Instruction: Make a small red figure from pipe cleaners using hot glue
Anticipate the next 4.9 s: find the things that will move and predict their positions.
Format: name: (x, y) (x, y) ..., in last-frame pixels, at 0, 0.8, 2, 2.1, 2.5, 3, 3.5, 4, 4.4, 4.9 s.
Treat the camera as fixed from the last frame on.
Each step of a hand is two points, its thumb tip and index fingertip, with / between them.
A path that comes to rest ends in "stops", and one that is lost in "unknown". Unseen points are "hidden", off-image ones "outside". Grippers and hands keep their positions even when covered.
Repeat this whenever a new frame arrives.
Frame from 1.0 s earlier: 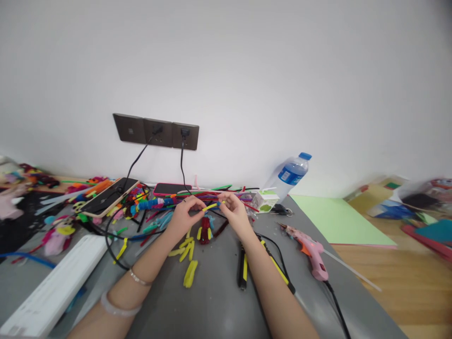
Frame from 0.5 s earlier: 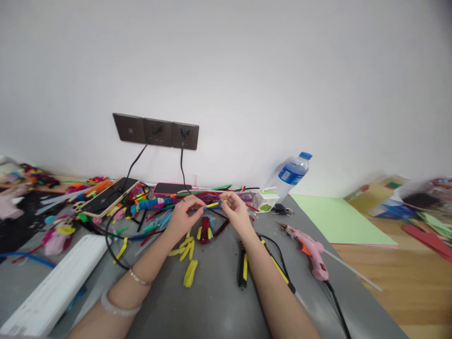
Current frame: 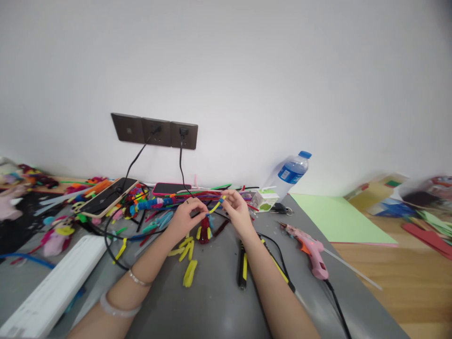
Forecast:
short yellow pipe cleaner piece: (215, 207) (211, 199) (208, 203) (210, 204) (212, 210) (211, 203) (213, 214) (212, 204) (219, 210) (217, 218)
left hand: (205, 211)/(206, 215) (202, 204)/(202, 202) (201, 202)/(197, 203) (203, 205)/(200, 207) (205, 214)/(208, 217) (203, 205)/(201, 206) (207, 220)/(208, 222) (203, 205)/(203, 206) (205, 207)/(204, 216) (207, 210)/(207, 210)
right hand: (220, 200)/(222, 195) (222, 199)/(228, 201) (216, 203)/(222, 203) (218, 200)/(222, 197) (215, 204)/(217, 205) (221, 199)/(225, 204) (212, 206)/(215, 207) (218, 201)/(222, 202) (215, 202)/(217, 205) (210, 210)/(216, 208)

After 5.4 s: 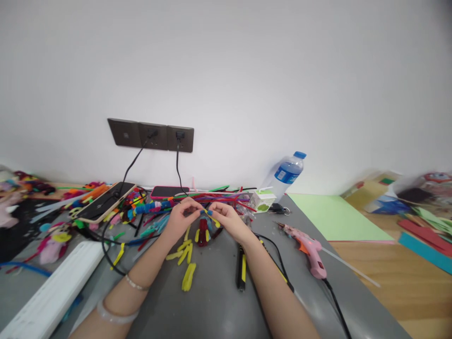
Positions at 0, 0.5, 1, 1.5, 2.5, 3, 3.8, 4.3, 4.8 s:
short yellow pipe cleaner piece: (211, 218) (204, 221) (205, 208) (209, 210) (205, 208) (208, 209) (213, 214) (205, 209) (205, 207)
left hand: (202, 210)/(202, 211) (200, 210)/(201, 213) (200, 206)/(200, 207) (205, 213)/(205, 213) (205, 207)/(203, 211) (207, 211)/(205, 212) (209, 217)/(206, 221) (204, 209)/(203, 212) (204, 207)/(204, 210)
right hand: (207, 211)/(210, 215) (202, 217)/(204, 221) (210, 208)/(211, 211) (211, 206)/(211, 208) (206, 213)/(209, 216) (212, 208)/(213, 209) (213, 206)/(217, 206) (210, 210)/(212, 214) (206, 213)/(211, 216)

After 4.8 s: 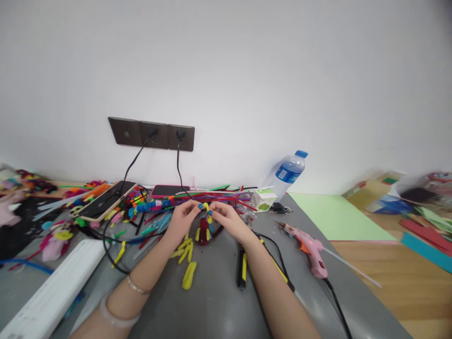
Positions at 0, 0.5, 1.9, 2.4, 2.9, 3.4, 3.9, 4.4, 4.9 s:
left hand: (204, 206)/(204, 209) (205, 210)/(205, 211) (203, 208)/(202, 209) (207, 212)/(207, 212) (211, 219)/(210, 221) (204, 212)/(206, 212) (207, 212)/(206, 215) (207, 217)/(208, 220) (206, 210)/(203, 212)
right hand: (207, 211)/(211, 215) (210, 210)/(211, 210) (207, 213)/(209, 214) (208, 210)/(212, 211) (210, 208)/(213, 211) (215, 202)/(216, 205) (213, 205)/(215, 207) (211, 208)/(213, 209) (210, 209)/(213, 208)

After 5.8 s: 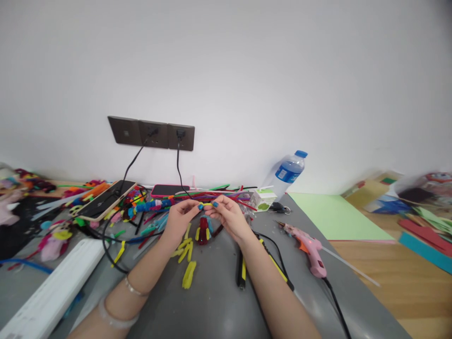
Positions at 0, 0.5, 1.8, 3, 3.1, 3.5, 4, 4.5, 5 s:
short yellow pipe cleaner piece: (207, 204) (207, 205) (214, 197) (216, 202) (216, 202) (215, 201) (213, 204) (213, 214) (212, 215)
dark red pipe cleaner figure: (203, 230) (203, 230) (205, 230) (206, 206) (206, 206) (206, 206) (198, 200) (201, 207) (198, 202)
left hand: (202, 206)/(200, 207) (203, 208)/(201, 208) (209, 236)/(203, 223) (206, 215)/(194, 214) (205, 215)/(193, 214) (205, 216)/(193, 215) (196, 198)/(193, 198) (202, 205)/(205, 203) (206, 206)/(200, 201)
right hand: (213, 202)/(214, 205) (216, 199)/(213, 201) (219, 199)/(222, 201) (216, 202)/(219, 200) (216, 202)/(219, 200) (218, 203)/(220, 200) (221, 206)/(219, 202) (220, 216)/(217, 214) (220, 216)/(218, 215)

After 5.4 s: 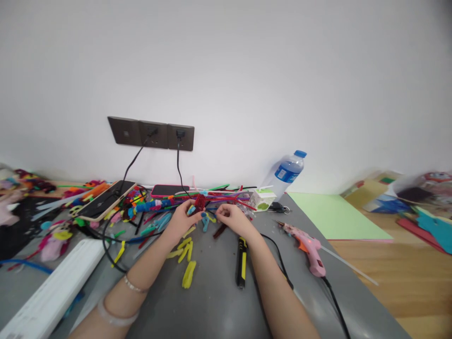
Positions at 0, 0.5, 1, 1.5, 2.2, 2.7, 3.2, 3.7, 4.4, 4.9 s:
dark red pipe cleaner figure: (198, 203) (207, 211) (211, 209) (211, 209) (209, 205) (209, 203) (206, 200) (195, 195) (200, 196) (201, 197)
pink hot glue gun: (307, 244) (307, 244) (307, 244) (307, 244) (307, 244) (306, 243) (324, 232) (265, 189) (244, 203) (240, 205)
left hand: (207, 212)/(202, 207) (211, 220)/(209, 212) (209, 212)/(212, 208) (207, 210)/(212, 210) (208, 214)/(207, 207) (208, 212)/(208, 208) (205, 209)/(202, 203) (197, 201)/(193, 199) (200, 205)/(197, 201) (201, 205)/(197, 202)
right hand: (217, 216)/(218, 218) (210, 210)/(210, 207) (214, 206)/(214, 206) (215, 204)/(214, 205) (220, 205)/(222, 198) (304, 245)/(318, 263) (321, 233)/(317, 239) (271, 190)/(253, 197) (236, 212)/(231, 216) (233, 214)/(237, 232)

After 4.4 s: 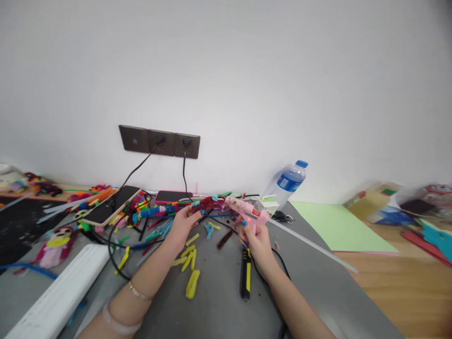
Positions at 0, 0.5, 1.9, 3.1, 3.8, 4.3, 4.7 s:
pink hot glue gun: (249, 212) (245, 213) (245, 214) hidden (327, 258) (312, 261) (312, 261)
right hand: (241, 220)/(236, 224) (237, 222)/(242, 241) (237, 223)/(243, 241) unknown

